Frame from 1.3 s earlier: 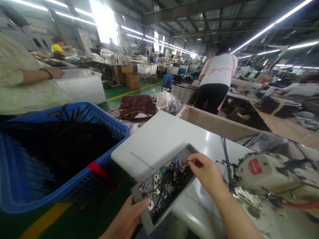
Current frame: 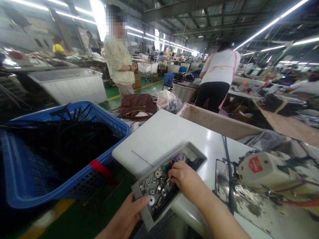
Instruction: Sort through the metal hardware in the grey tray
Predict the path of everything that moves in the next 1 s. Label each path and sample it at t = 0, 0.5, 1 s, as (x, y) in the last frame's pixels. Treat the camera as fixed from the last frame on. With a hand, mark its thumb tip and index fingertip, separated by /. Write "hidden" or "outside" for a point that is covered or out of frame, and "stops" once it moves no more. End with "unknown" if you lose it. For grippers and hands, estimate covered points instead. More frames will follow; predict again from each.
right hand: (171, 177)/(170, 181) (179, 164)/(177, 165) (164, 193)/(160, 195)

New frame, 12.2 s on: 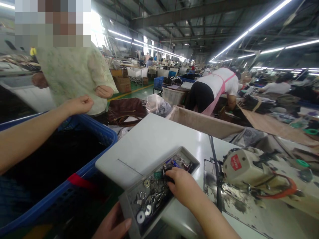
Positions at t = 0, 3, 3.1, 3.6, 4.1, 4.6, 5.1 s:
right hand: (170, 181)/(165, 181) (207, 210)/(206, 198) (196, 208)/(194, 196) (153, 203)/(157, 194) (164, 183)/(165, 186) (176, 166)/(171, 162) (153, 196)/(150, 198)

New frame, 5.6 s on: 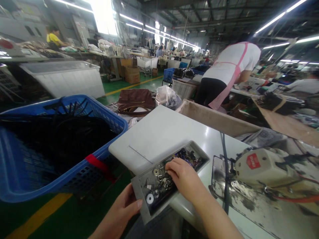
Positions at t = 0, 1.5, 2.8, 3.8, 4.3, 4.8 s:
right hand: (169, 170)/(165, 173) (175, 184)/(174, 185) (169, 180)/(166, 184) (177, 174)/(170, 176) (163, 188)/(157, 193) (172, 187)/(160, 195)

